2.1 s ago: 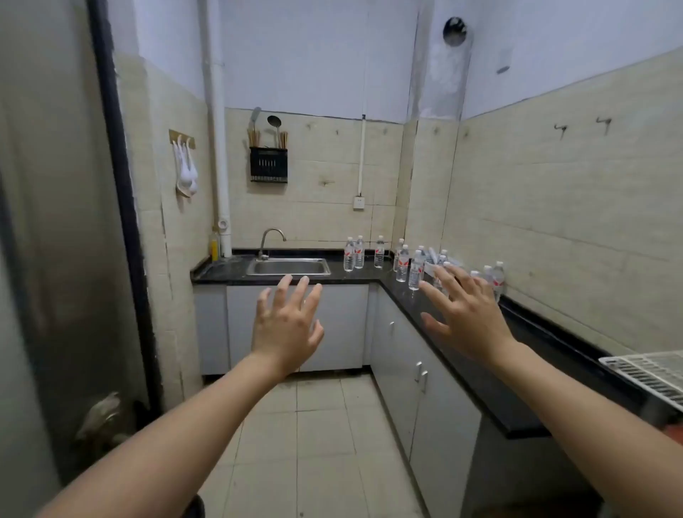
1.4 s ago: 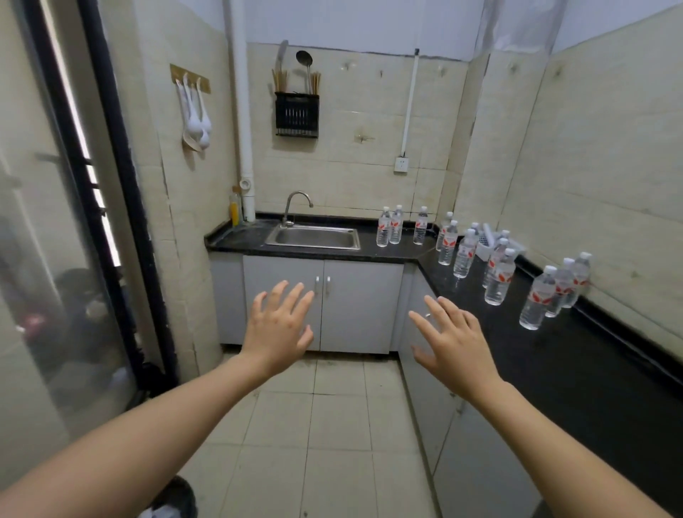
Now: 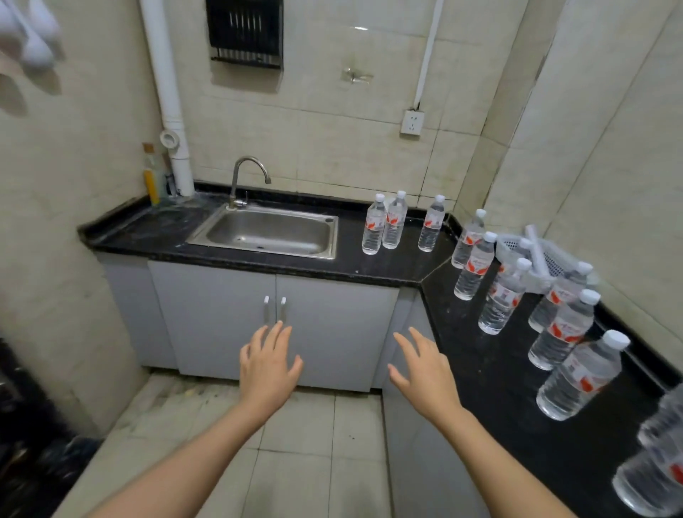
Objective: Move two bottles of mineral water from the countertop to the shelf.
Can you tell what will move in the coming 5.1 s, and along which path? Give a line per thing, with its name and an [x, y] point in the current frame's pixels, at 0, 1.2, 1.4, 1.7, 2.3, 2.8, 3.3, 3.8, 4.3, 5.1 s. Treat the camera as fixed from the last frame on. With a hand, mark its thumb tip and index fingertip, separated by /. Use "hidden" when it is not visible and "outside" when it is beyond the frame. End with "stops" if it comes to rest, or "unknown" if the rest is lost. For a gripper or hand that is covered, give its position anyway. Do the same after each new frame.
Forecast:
clear water bottle with red label: [374, 225] [374, 225] [374, 225] [374, 225] [368, 220] [368, 214] [366, 217] [378, 227] [395, 269] outside
clear water bottle with red label: [394, 221] [394, 221] [394, 221] [394, 221] [394, 221] [396, 221] [394, 230] [411, 256] [414, 322] outside
left hand: [298, 353]/[289, 324] [355, 251]/[347, 241] [366, 244]/[356, 235] [372, 243]/[356, 231] [376, 225]/[367, 217] [375, 223]/[366, 211] [373, 222]/[364, 215] [382, 235]/[377, 226] [397, 280]/[399, 266] outside
right hand: [389, 360]/[397, 326] [386, 252]/[396, 247] [393, 242]/[402, 237] [392, 243]/[401, 239] [386, 226]/[408, 221] [384, 221]/[402, 220] [384, 232]/[400, 226] [398, 256]/[417, 254] [398, 317]/[421, 319] outside

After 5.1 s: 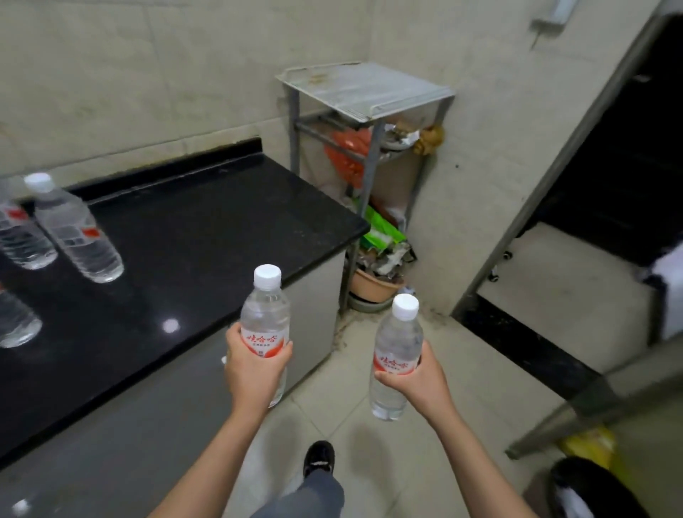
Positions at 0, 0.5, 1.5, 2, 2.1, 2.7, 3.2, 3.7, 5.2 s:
clear water bottle with red label: [265, 334] [374, 237] [430, 101] [373, 42] [364, 41] [341, 43] [353, 34] [353, 35] [371, 29]
clear water bottle with red label: [396, 358] [466, 259] [507, 75] [444, 33] [437, 36] [391, 23] [384, 31] [380, 31] [386, 28]
left hand: [291, 343]/[253, 323] [392, 248]/[368, 229] [445, 108]/[428, 90] [393, 40]/[366, 32] [384, 38]/[357, 33] [357, 39]/[334, 36] [368, 31]/[348, 27] [367, 34]/[351, 27] [360, 47]/[341, 38]
right hand: [372, 375]/[394, 344] [443, 271]/[465, 251] [485, 91]/[492, 77] [430, 37]/[441, 31] [423, 40]/[434, 34] [382, 29]/[393, 23] [378, 40]/[382, 22] [372, 52]/[377, 44] [386, 76]/[382, 75]

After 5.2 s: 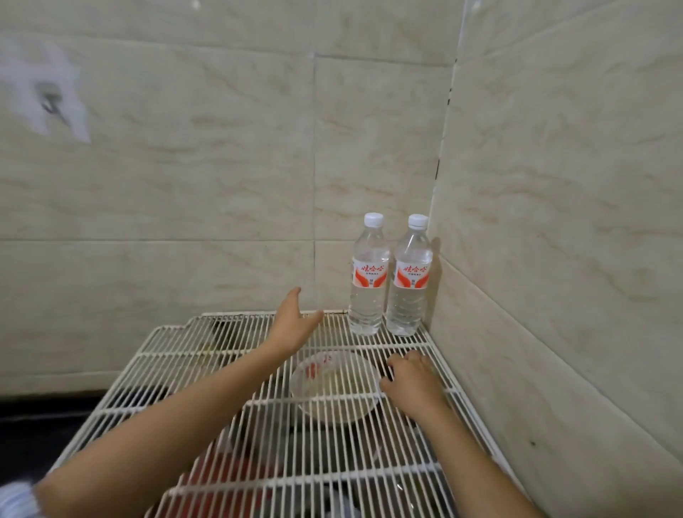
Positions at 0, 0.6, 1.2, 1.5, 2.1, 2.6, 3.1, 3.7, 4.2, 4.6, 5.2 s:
left hand: [324, 309]/[298, 284] outside unknown
right hand: [385, 373]/[390, 359] [274, 394]/[282, 377] unknown

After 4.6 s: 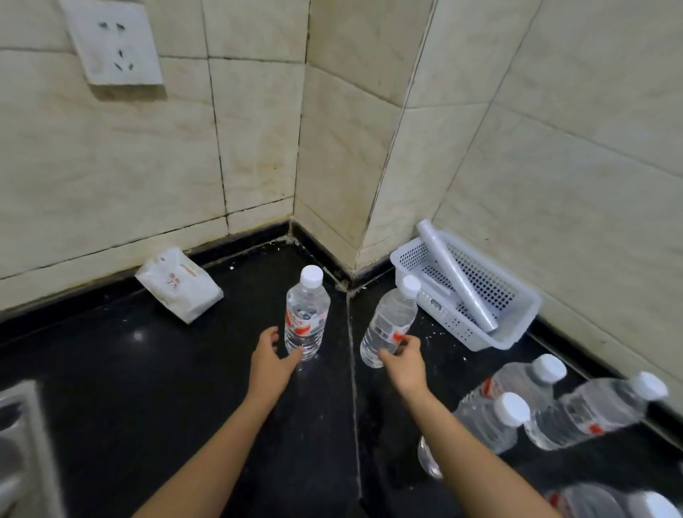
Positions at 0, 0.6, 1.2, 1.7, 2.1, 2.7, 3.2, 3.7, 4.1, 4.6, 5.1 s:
clear water bottle with red label: [305, 315] [311, 314] [300, 403] outside outside outside hidden hidden hidden hidden hidden
clear water bottle with red label: [390, 324] [389, 330] [377, 440] outside hidden hidden hidden hidden hidden hidden hidden
left hand: [303, 351]/[278, 329] [325, 336]/[306, 300] [323, 431]/[293, 384] outside outside unknown
right hand: [377, 351]/[390, 342] [370, 335]/[402, 322] [350, 447]/[393, 425] outside unknown

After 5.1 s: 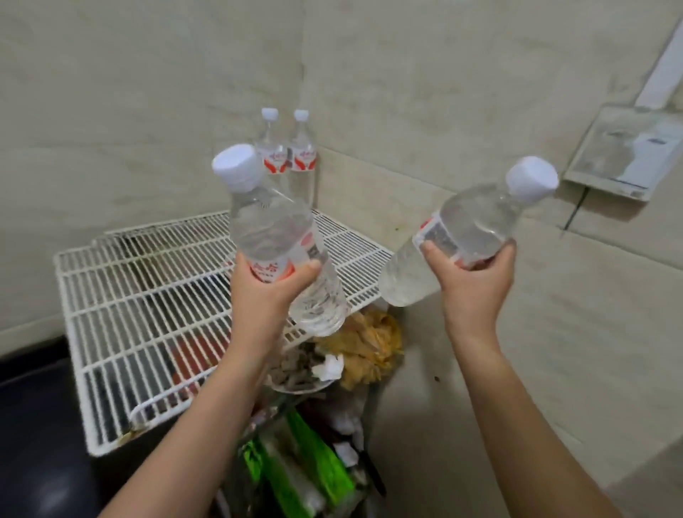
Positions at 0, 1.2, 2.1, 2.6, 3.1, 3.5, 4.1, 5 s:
clear water bottle with red label: [281, 246] [224, 189] [287, 175] [299, 167] [300, 171] [299, 174] [299, 174] hidden
clear water bottle with red label: [461, 235] [327, 170] [324, 171] [324, 171] [324, 171] [324, 171] [324, 171] hidden
left hand: [329, 268]/[290, 225] [252, 200]/[198, 179] [305, 181]/[275, 174] [319, 168]/[274, 162] [312, 199]/[277, 168] [288, 217]/[261, 193] [144, 339]/[110, 331] unknown
right hand: [418, 243]/[468, 228] [309, 165]/[334, 162] [325, 223]/[329, 220] [332, 224]/[335, 222] [330, 222]/[332, 223] [323, 215]/[324, 218] [264, 259]/[249, 249] unknown

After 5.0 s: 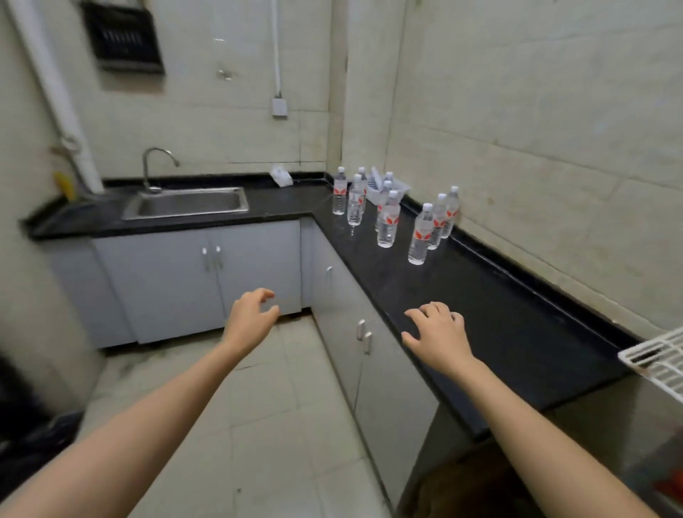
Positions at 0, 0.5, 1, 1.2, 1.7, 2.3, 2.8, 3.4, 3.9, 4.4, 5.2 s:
left hand: [274, 306]/[272, 296] [183, 309]/[183, 302] [213, 236]/[213, 232] [213, 234]/[211, 230] [186, 206]/[187, 205] [236, 219]/[239, 218] [288, 193]/[290, 192] [330, 199]/[328, 195] [342, 198]/[344, 196] [332, 194]/[334, 191] [331, 193]/[334, 191]
right hand: [402, 327]/[405, 307] [306, 318]/[312, 303] [300, 248]/[304, 242] [289, 239]/[292, 234] [262, 208]/[267, 205] [289, 206]/[295, 206] [321, 191]/[326, 190] [334, 198]/[339, 199] [340, 200]/[342, 197] [344, 193]/[360, 191] [352, 189]/[366, 190]

